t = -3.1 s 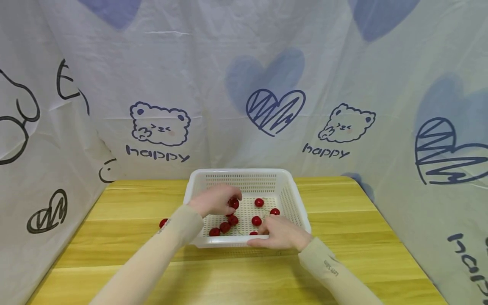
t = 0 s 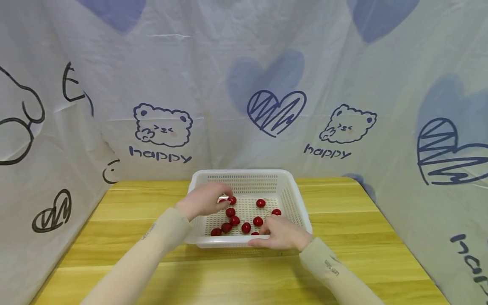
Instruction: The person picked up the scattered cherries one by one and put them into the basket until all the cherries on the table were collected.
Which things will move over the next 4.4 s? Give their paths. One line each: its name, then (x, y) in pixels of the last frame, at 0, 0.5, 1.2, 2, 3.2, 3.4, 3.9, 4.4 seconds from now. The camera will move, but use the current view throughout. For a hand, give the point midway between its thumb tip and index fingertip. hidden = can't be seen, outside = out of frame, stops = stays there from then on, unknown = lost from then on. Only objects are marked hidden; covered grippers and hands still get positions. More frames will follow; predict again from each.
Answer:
red cherry: (167, 223) (167, 223) (167, 223) (167, 223) (166, 225) (165, 227) (163, 231) (158, 233)
left hand: (230, 199) (207, 187) (176, 192) (175, 210) (172, 223) (170, 224) (169, 227) (165, 232)

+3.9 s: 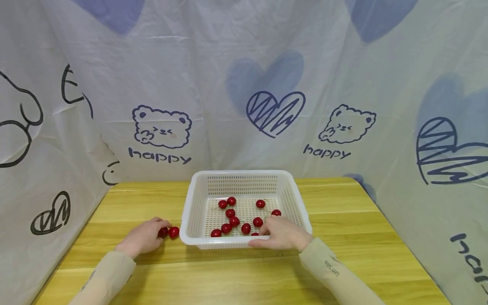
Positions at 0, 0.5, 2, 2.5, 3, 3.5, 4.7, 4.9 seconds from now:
red cherry: (162, 232) (158, 235) (151, 225) (153, 215) (161, 202) (176, 191) (219, 191) (224, 194)
left hand: (169, 229) (165, 233) (160, 225) (162, 215) (169, 203) (184, 192) (224, 194) (228, 197)

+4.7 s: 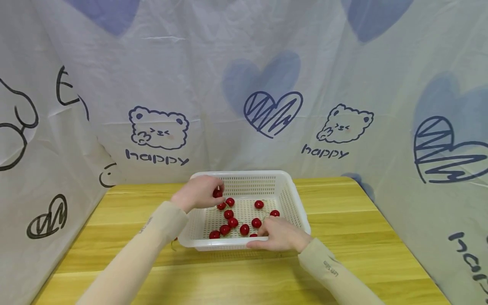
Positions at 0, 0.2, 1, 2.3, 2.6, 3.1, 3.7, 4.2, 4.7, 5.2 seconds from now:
red cherry: (217, 192) (222, 195) (234, 200) (240, 207) (241, 209) (242, 211) (244, 221) stops
left hand: (222, 195) (226, 198) (236, 205) (243, 211) (244, 214) (243, 215) (240, 209) (233, 196) (214, 186) (193, 181)

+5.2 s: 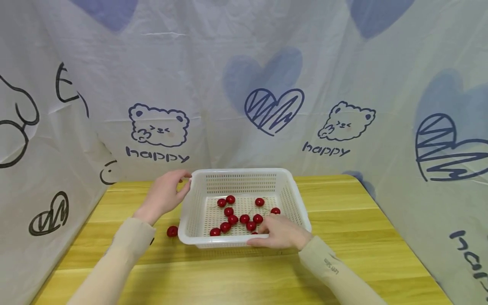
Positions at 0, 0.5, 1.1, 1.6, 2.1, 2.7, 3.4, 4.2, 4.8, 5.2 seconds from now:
red cherry: (172, 231) (172, 231) (172, 231) (172, 231) (173, 235) (167, 238) (164, 236) (161, 225) (165, 208) (174, 196)
left hand: (193, 179) (181, 186) (185, 210) (188, 220) (188, 229) (178, 233) (174, 234) (171, 225) (175, 209) (183, 196)

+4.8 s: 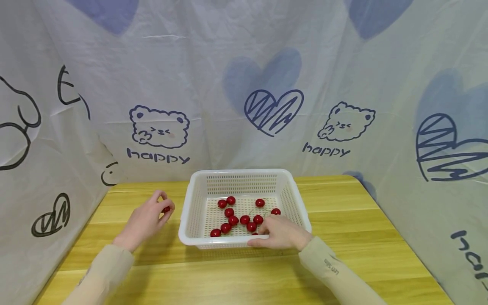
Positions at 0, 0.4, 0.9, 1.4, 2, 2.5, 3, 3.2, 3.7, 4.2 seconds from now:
red cherry: (165, 208) (174, 196) (191, 186) (206, 182) (220, 184) (225, 188) (223, 198) (222, 203) (218, 214) (214, 225)
left hand: (175, 210) (183, 197) (200, 186) (214, 182) (225, 184) (229, 187) (228, 197) (225, 201) (221, 209) (220, 209)

